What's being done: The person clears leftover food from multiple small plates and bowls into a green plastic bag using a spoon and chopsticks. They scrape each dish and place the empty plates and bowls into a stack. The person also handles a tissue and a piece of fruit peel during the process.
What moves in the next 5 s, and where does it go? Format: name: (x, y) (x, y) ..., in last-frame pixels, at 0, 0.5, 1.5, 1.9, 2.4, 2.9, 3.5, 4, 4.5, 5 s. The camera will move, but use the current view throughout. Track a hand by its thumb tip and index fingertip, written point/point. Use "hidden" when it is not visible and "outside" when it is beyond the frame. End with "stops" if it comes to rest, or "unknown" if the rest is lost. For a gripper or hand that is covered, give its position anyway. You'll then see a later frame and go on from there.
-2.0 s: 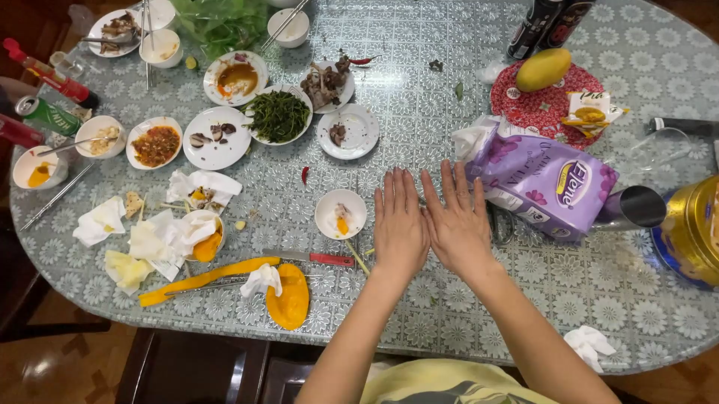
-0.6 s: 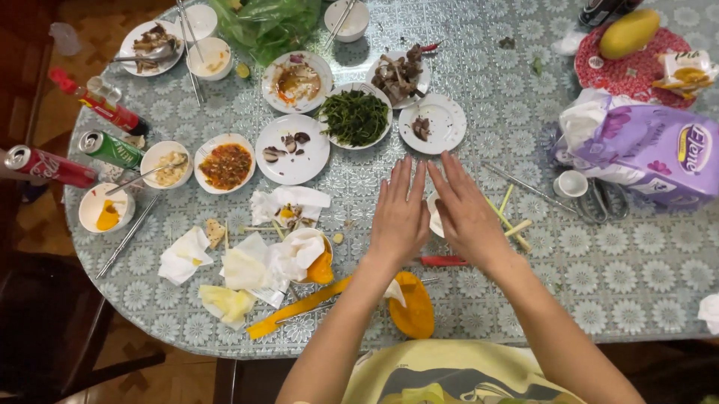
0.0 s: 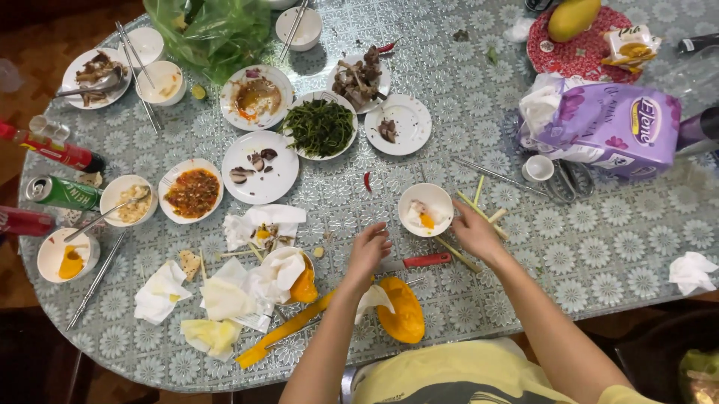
green plastic bag: (211, 36) (211, 36) (211, 36) (202, 6) outside outside (475, 75) (483, 128) (484, 125) (495, 140)
left hand: (382, 238)/(385, 224) (395, 241)/(389, 233) (273, 52)/(252, 33) outside outside unknown
right hand: (452, 225)/(448, 202) (467, 223)/(470, 207) (332, 107)/(321, 92) (319, 89)/(314, 75) (328, 70)/(318, 51) (344, 33)/(364, 25) (546, 18)/(547, 22) (547, 92)/(554, 82) (529, 127)/(514, 80) (489, 162)/(487, 154)

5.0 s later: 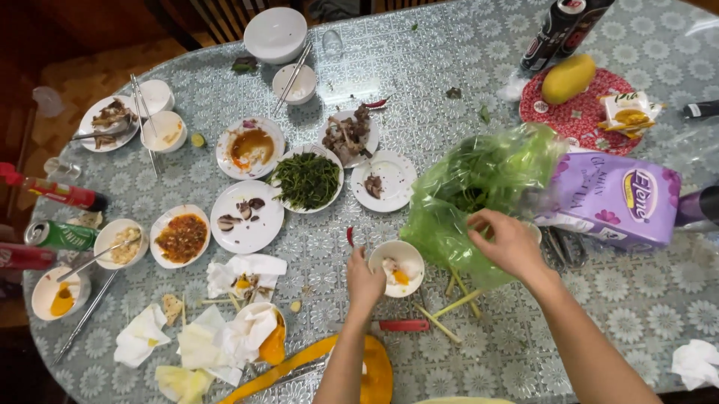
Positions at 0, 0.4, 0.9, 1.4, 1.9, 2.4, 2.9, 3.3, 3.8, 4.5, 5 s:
small white bowl: (397, 268) (379, 264) (436, 211) (510, 153) (466, 219) (472, 198) (372, 231) (365, 269) stops
lemongrass stalk: (465, 293) (466, 294) (439, 290) (582, 274) (484, 202) (479, 209) (473, 216) (397, 268) (399, 245) (459, 207) (523, 173)
plain white plate: (246, 215) (246, 215) (246, 215) (246, 215) (246, 215) (246, 215) (246, 215) (246, 215) (249, 216) (271, 207) (487, 264)
left hand: (379, 272)/(374, 250) (374, 290)/(359, 268) (417, 237)/(411, 211) (487, 181)/(468, 154) (444, 227)/(446, 200) (458, 218)/(462, 183) (365, 250)/(362, 243) (356, 282)/(349, 269) (277, 245)/(279, 244) (290, 249)/(267, 246) (439, 273)/(432, 260)
right hand: (470, 235)/(469, 225) (457, 307)/(461, 288) (434, 303)/(422, 268) (558, 250)/(556, 228) (474, 204)/(474, 199) (477, 205)/(472, 206) (487, 236)/(472, 224) (411, 271)/(398, 269) (418, 262)/(407, 237) (480, 231)/(481, 213) (528, 184)/(523, 175)

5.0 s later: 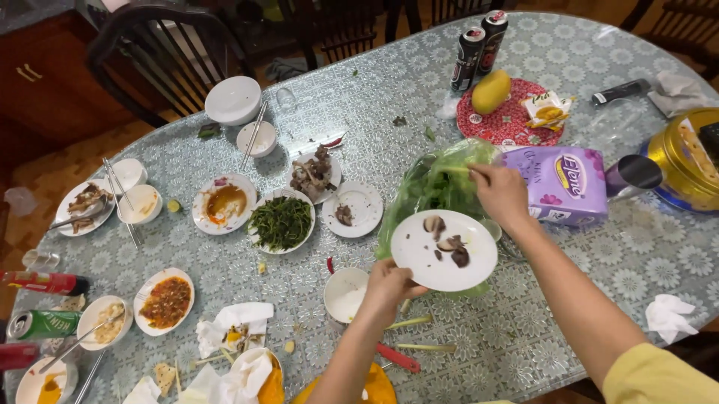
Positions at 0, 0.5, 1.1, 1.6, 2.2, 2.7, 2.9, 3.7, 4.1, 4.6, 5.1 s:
lemongrass stalk: (458, 168) (425, 216) (430, 215) (404, 218) (412, 233) (408, 227) (400, 227) (394, 220) (456, 218) (436, 138) (438, 184)
plain white plate: (444, 250) (412, 213) (402, 236) (400, 260) (303, 284) (208, 290) (215, 279) (226, 271) stops
white patterned shallow dish: (281, 221) (281, 221) (281, 221) (281, 221) (281, 221) (281, 221) (281, 221) (280, 219) (285, 224) (422, 236) (413, 215)
left hand: (409, 271)/(403, 263) (399, 235)/(385, 231) (397, 241)/(386, 238) (393, 253)/(385, 249) (290, 296)/(286, 291) (220, 304)/(215, 310) (231, 295)/(221, 298) (298, 245)/(286, 244) (300, 253)/(288, 256) (404, 274)/(386, 251) (413, 234)/(392, 232)
right hand: (469, 179)/(464, 172) (447, 223)/(439, 214) (454, 223)/(448, 217) (431, 222)/(427, 217) (437, 239)/(431, 232) (432, 236)/(427, 225) (422, 236)/(416, 226) (417, 231)/(413, 221) (476, 221)/(473, 219) (454, 144)/(449, 138) (463, 201)/(457, 192)

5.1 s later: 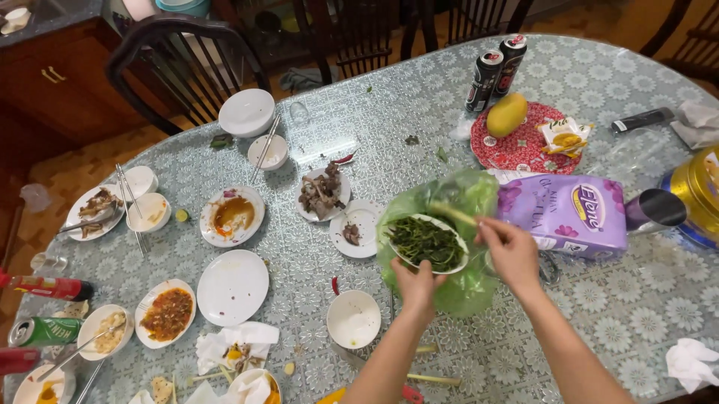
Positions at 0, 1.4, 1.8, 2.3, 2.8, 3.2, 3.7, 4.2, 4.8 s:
lemongrass stalk: (455, 214) (440, 165) (475, 222) (442, 240) (452, 259) (452, 265) (455, 247) (442, 237) (422, 242)
white patterned shallow dish: (427, 244) (434, 276) (427, 283) (435, 268) (444, 268) (430, 264) (320, 262) (239, 285) (235, 287)
left hand: (426, 263)/(404, 258) (418, 289)/(390, 276) (413, 297)/(383, 279) (428, 281)/(393, 253) (435, 276)/(403, 250) (423, 272)/(388, 248) (304, 290)/(299, 286) (242, 308)/(235, 310) (310, 318)/(303, 305)
right hand: (480, 233)/(474, 224) (457, 181)/(448, 174) (484, 212)/(480, 221) (471, 246)/(462, 239) (478, 265)/(469, 260) (483, 270)/(475, 263) (490, 257)/(483, 248) (484, 251)/(479, 240) (470, 256)/(465, 244)

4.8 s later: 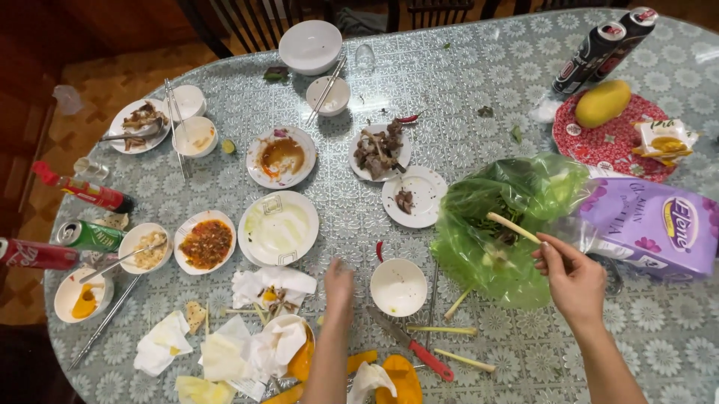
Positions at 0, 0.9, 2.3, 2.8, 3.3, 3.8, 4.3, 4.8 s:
small white bowl: (398, 287) (280, 227) (271, 231) stops
lemongrass stalk: (515, 228) (377, 232) (480, 197) (443, 253) (447, 287) stops
small white plate: (380, 153) (380, 153) (375, 143) (360, 153) (387, 214) (494, 273) (511, 286) (528, 257)
white tissue: hidden hidden hidden hidden hidden hidden (469, 234) (506, 303)
left hand: (350, 276)/(342, 262) (282, 252)/(266, 246) (365, 172)/(361, 171) (344, 184)/(332, 180) (362, 244)/(352, 234) (448, 291)/(426, 266) (449, 248)/(468, 246) (497, 297)/(487, 285)
right hand: (544, 250)/(539, 236) (417, 243)/(409, 230) (512, 236)/(505, 223) (463, 282)/(457, 269) (454, 272)/(446, 258) (523, 311)/(522, 279) (545, 321)/(542, 289) (552, 299)/(558, 268)

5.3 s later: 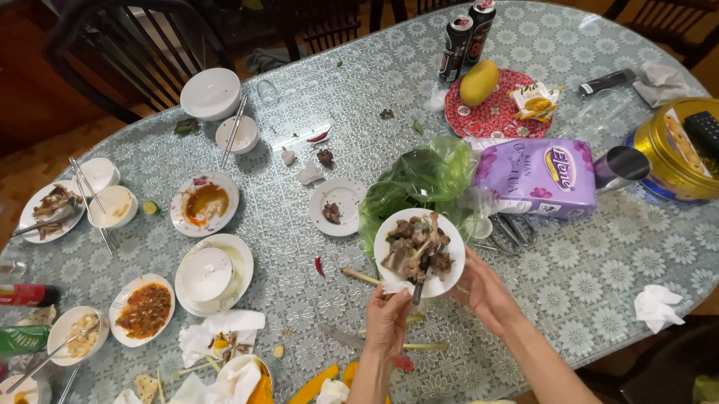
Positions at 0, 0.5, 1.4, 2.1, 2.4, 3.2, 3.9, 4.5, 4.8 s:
green plastic bag: (416, 189) (407, 191) (409, 204) stops
small white plate: (419, 252) (446, 240) (393, 204) (391, 216) (392, 220) (309, 265) (299, 269) (289, 272) (289, 272)
metal spoon: (419, 286) (419, 286) (414, 188) (428, 171) (425, 199) (379, 220) (321, 239) (306, 249) (307, 242)
white tissue: (395, 288) (419, 269) (377, 226) (384, 236) (384, 237) (326, 286) (321, 295) (364, 301) (360, 295)
left hand: (410, 292)/(401, 281) (428, 276)/(425, 265) (392, 225)/(385, 225) (376, 230)/(371, 230) (374, 229)/(369, 229) (314, 291)/(311, 286) (316, 297)/(309, 307) (342, 324)/(350, 308) (341, 313)/(336, 284)
right hand: (463, 262)/(458, 242) (442, 173)/(407, 127) (397, 226)/(400, 211) (443, 187)/(443, 177) (444, 213)/(442, 203) (408, 227)/(404, 217) (367, 247)/(359, 241) (364, 255)/(354, 250) (369, 259)/(358, 253)

